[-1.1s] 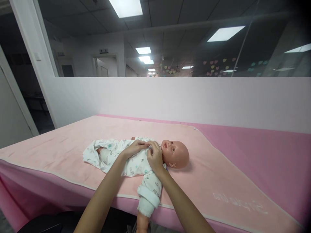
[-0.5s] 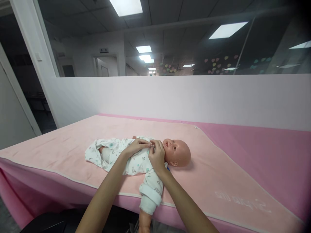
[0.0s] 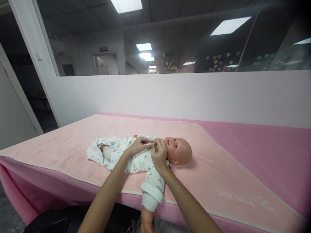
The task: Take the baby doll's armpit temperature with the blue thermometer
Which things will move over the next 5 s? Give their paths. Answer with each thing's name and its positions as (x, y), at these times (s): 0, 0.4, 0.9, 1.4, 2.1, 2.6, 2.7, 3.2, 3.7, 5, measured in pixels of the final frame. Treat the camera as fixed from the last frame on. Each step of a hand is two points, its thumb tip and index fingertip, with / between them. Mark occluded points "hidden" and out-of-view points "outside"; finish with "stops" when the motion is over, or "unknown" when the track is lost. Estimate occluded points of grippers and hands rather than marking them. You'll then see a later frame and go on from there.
left hand: (153, 146)/(154, 144) (145, 135)/(148, 135) (144, 142)/(144, 145) (140, 149)/(141, 147) (139, 147)/(140, 147) (139, 147)/(139, 146) (139, 147)/(140, 146) (139, 147)/(139, 147) (140, 147)/(140, 147) (130, 152)/(127, 156)
right hand: (156, 146)/(151, 143) (151, 147)/(146, 144) (144, 149)/(143, 150) (142, 148)/(142, 148) (141, 149)/(140, 149) (141, 148)/(140, 149) (141, 147)/(140, 149) (141, 149)/(141, 148) (142, 147)/(143, 149) (142, 148)/(142, 150)

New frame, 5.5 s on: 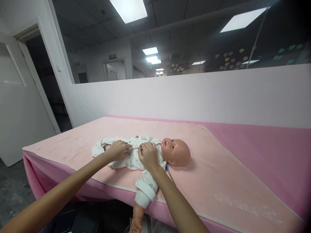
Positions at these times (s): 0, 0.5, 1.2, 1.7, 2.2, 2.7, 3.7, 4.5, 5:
left hand: (129, 151)/(131, 150) (126, 149)/(126, 151) (153, 139)/(155, 146) (147, 136)/(148, 135) (145, 136)/(148, 138) (146, 140)/(147, 139) (142, 141)/(145, 137) stops
right hand: (140, 148)/(140, 149) (140, 148)/(140, 150) (178, 185)/(185, 183) (186, 181)/(187, 179) (153, 143)/(151, 143) (154, 144)/(152, 145) (164, 139)/(163, 143) (181, 138)/(176, 141) (184, 139)/(179, 141)

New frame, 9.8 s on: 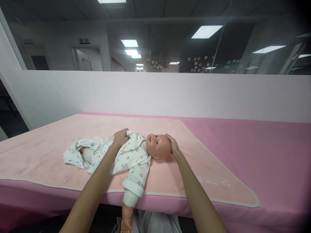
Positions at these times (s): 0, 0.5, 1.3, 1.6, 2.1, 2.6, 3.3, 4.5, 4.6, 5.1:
blue-tipped thermometer: hidden hidden hidden hidden hidden (142, 135) (138, 136) (141, 134) (145, 132) (159, 171)
left hand: (127, 137)/(128, 129) (128, 134)/(127, 127) (131, 130)/(130, 126) (131, 130)/(130, 126) (129, 132)/(130, 125) (135, 142)/(138, 134) (136, 140)/(137, 134) (136, 142)/(138, 136) stops
right hand: (164, 133)/(160, 137) (165, 134)/(159, 136) (167, 134)/(164, 136) (150, 137)/(147, 138) (136, 136)/(134, 139) (154, 136)/(152, 134) (151, 133)/(151, 131) (154, 132)/(155, 131) (155, 131)/(156, 129) (164, 179)/(163, 174)

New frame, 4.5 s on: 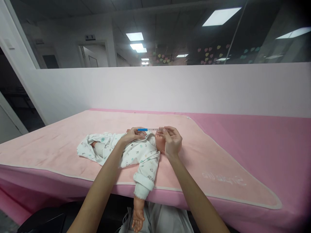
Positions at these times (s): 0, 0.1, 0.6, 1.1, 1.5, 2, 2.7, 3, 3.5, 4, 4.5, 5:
blue-tipped thermometer: (151, 129) (155, 128) (170, 166) (167, 162) (165, 158) (163, 154) stops
right hand: (164, 128)/(165, 127) (166, 127)/(166, 124) (176, 174)/(174, 169) (145, 141)/(145, 142) (147, 142)/(143, 138) (146, 140)/(143, 138) (146, 140)/(142, 138) (145, 141)/(143, 137) stops

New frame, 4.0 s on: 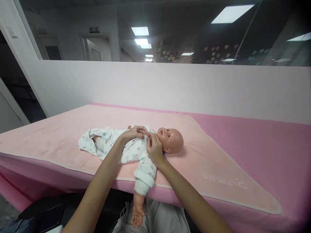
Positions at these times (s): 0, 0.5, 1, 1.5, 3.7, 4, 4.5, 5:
white patterned baby onesie: (133, 151) (133, 150) (133, 150) (131, 150) (127, 149) (127, 149) (128, 152) (127, 152)
left hand: (144, 138)/(147, 133) (145, 138)/(151, 130) (145, 136)/(150, 130) (146, 129)/(147, 127) unknown
right hand: (149, 138)/(146, 133) (148, 139)/(144, 134) (148, 139)/(144, 133) (135, 140)/(135, 138) (139, 140)/(138, 140) stops

